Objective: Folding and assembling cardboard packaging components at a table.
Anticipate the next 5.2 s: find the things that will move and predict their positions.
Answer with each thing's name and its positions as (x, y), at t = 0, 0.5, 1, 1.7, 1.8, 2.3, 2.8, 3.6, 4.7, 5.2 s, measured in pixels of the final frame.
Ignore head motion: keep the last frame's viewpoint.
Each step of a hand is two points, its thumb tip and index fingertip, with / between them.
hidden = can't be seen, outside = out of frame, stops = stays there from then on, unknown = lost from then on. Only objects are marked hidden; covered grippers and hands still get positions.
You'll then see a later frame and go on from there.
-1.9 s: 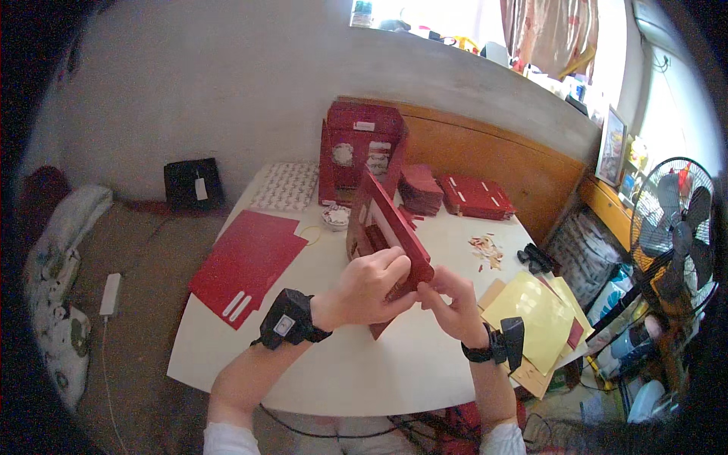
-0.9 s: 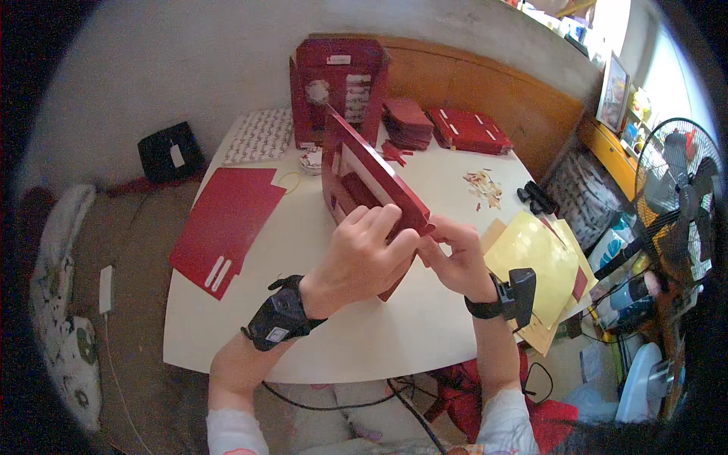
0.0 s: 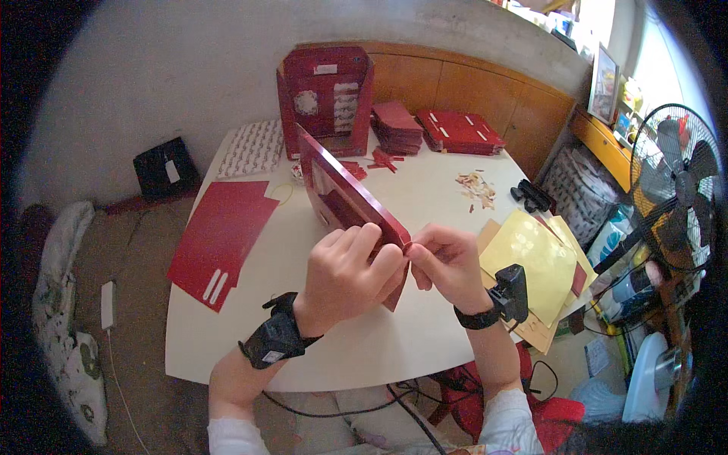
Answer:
red cardboard wallet box with windows: (350, 209) (349, 210) (349, 204) (339, 203) (339, 204) (350, 201) (333, 204) (345, 205) (349, 213) (354, 213)
left hand: (398, 257)/(380, 264) (392, 262)/(381, 265) (394, 261)/(379, 251) (388, 256)/(378, 243) (387, 256)/(379, 242) (386, 258)/(377, 252) (386, 252)/(366, 237) (366, 222)/(352, 219) (346, 220)/(350, 218) (348, 222)/(353, 224)
right hand: (407, 247)/(404, 255) (404, 244)/(401, 256) (404, 238)/(402, 247) (392, 246)/(392, 258) (392, 245)/(395, 256) (389, 247)/(400, 260) (389, 242)/(390, 248) (396, 233)/(399, 232) (390, 240)/(383, 228) (396, 246)/(387, 229)

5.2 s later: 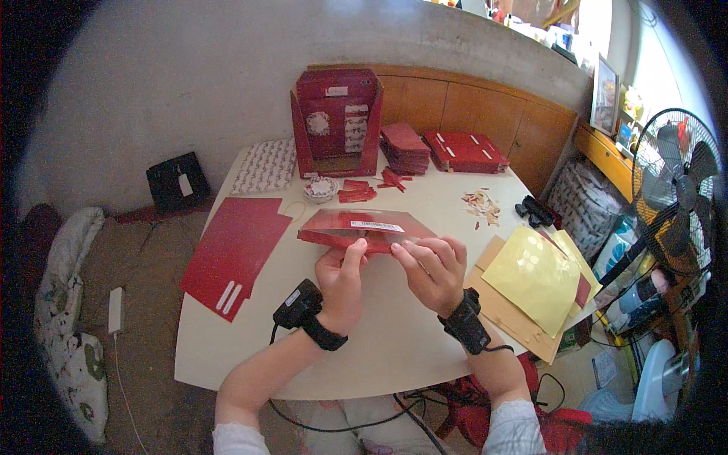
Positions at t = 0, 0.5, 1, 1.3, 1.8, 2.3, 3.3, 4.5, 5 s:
red cardboard wallet box with windows: (364, 230) (358, 228) (357, 226) (358, 226) (357, 224) (355, 222) (374, 228) (378, 237) (381, 239)
left hand: (359, 238)/(363, 240) (352, 235)/(358, 242) (343, 227)/(348, 230) (343, 229)/(349, 232) (353, 228)/(352, 224) (357, 233)/(353, 231) (384, 252)/(376, 235) (388, 261)/(384, 244) (388, 269)/(382, 257)
right hand: (404, 261)/(395, 245) (416, 251)/(410, 238) (425, 248)/(415, 235) (424, 251)/(416, 237) (415, 248)/(415, 234) (421, 240)/(421, 232) (416, 248)/(413, 239) (403, 272)/(395, 256) (399, 282)/(389, 267)

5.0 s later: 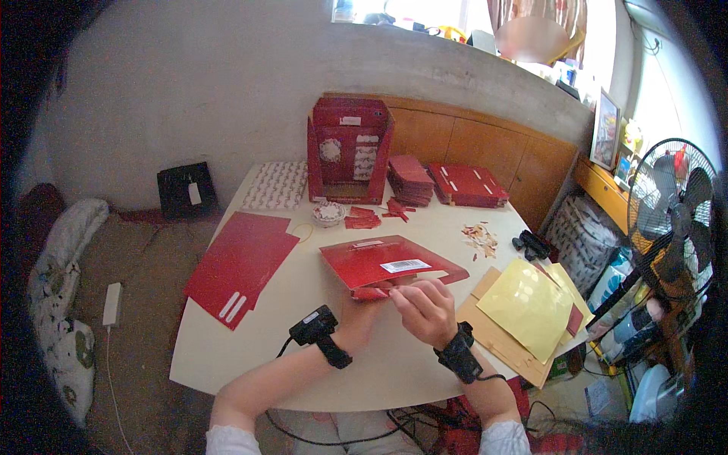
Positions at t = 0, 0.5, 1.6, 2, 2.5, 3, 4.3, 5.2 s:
red cardboard wallet box with windows: (384, 264) (391, 267) (365, 244) (350, 262) (379, 245) (386, 249) (373, 250) (377, 270)
left hand: (389, 293)/(384, 282) (389, 301)/(390, 288) (406, 278)/(402, 267) (408, 284)/(398, 259) (403, 291)/(394, 255) (393, 310)/(379, 295) (389, 316)/(382, 290) (397, 329)/(392, 299)
right hand: (399, 305)/(392, 290) (394, 309)/(383, 297) (417, 283)/(429, 277) (406, 287)/(401, 274) (424, 269)/(420, 254) (437, 260)/(431, 249) (400, 303)/(394, 295) (397, 316)/(393, 319)

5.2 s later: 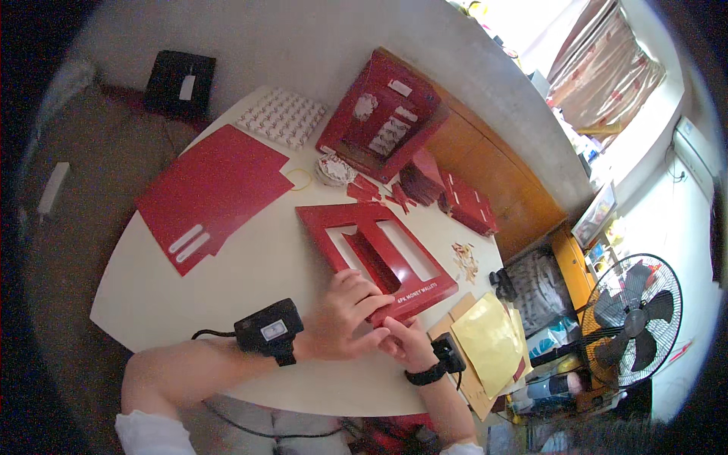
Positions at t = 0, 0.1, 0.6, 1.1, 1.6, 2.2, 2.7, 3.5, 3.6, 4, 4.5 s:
left hand: (383, 332)/(389, 298) (381, 330)/(387, 300) (378, 323)/(377, 314) (372, 311)/(373, 304) (374, 312)/(374, 299) (370, 306)/(372, 300) (366, 301)/(369, 293) (362, 309)/(369, 296) (360, 310)/(371, 296) (362, 307)/(365, 296) (362, 309)/(365, 295)
right hand: (381, 315)/(373, 315) (381, 315)/(372, 316) (380, 315)/(374, 320) (391, 303)/(385, 304) (383, 306)/(379, 312) (379, 305)/(371, 309) (398, 303)/(409, 287) (385, 315)/(394, 294) stops

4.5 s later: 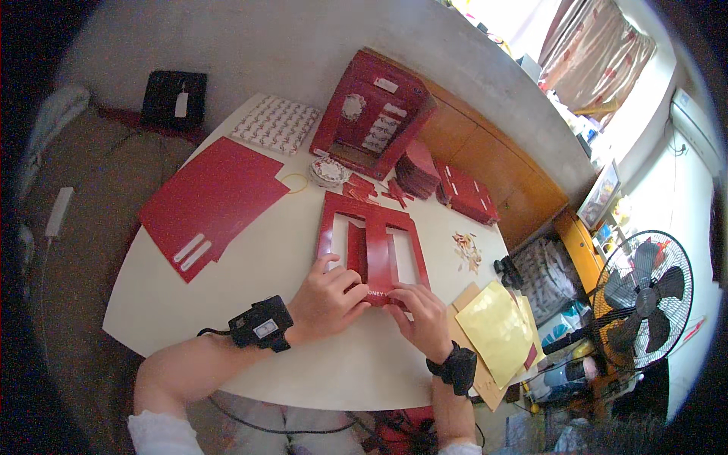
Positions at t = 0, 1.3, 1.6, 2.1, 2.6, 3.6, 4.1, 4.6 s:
red cardboard wallet box with windows: (372, 250) (364, 249) (367, 250) (366, 247) (345, 254) (338, 245) (335, 248) (333, 251)
left hand: (363, 305)/(364, 291) (360, 303)/(356, 295) (359, 305)/(358, 297) (354, 293)/(354, 282) (360, 313)/(367, 298) (370, 311)/(376, 283) stops
right hand: (387, 306)/(394, 293) (382, 305)/(385, 294) (385, 303)/(386, 295) (400, 305)/(406, 284) (377, 320)/(380, 298) (385, 305)/(381, 292) stops

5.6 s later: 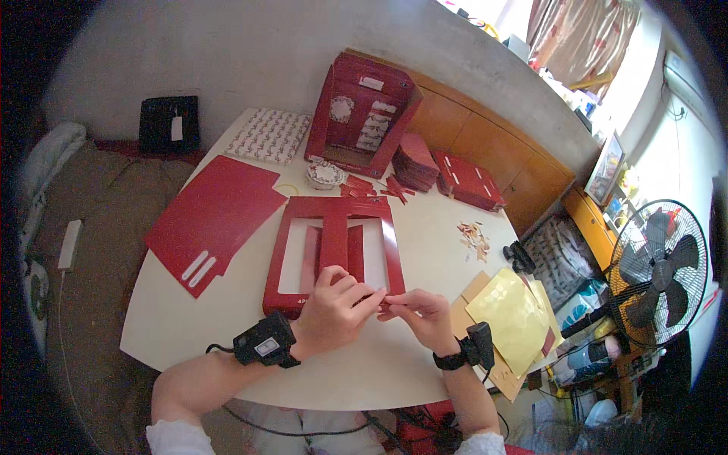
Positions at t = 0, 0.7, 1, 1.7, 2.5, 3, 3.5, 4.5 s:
red cardboard wallet box with windows: (334, 254) (388, 236) (384, 247) (363, 257) (348, 281) (333, 287) (318, 291) (311, 299)
left hand: (370, 309)/(381, 292) (365, 280)/(330, 220) (352, 266)/(319, 205) (364, 293)/(371, 271) (374, 308)/(376, 263) (368, 311)/(374, 269) (396, 267)/(397, 257) (394, 268)/(394, 265)
right hand: (391, 306)/(384, 299) (465, 263)/(458, 259) (463, 265)/(456, 260) (388, 320)/(392, 297) (436, 271)/(424, 261) (414, 275)/(400, 274) (399, 280)/(387, 279) (401, 281)/(383, 288)

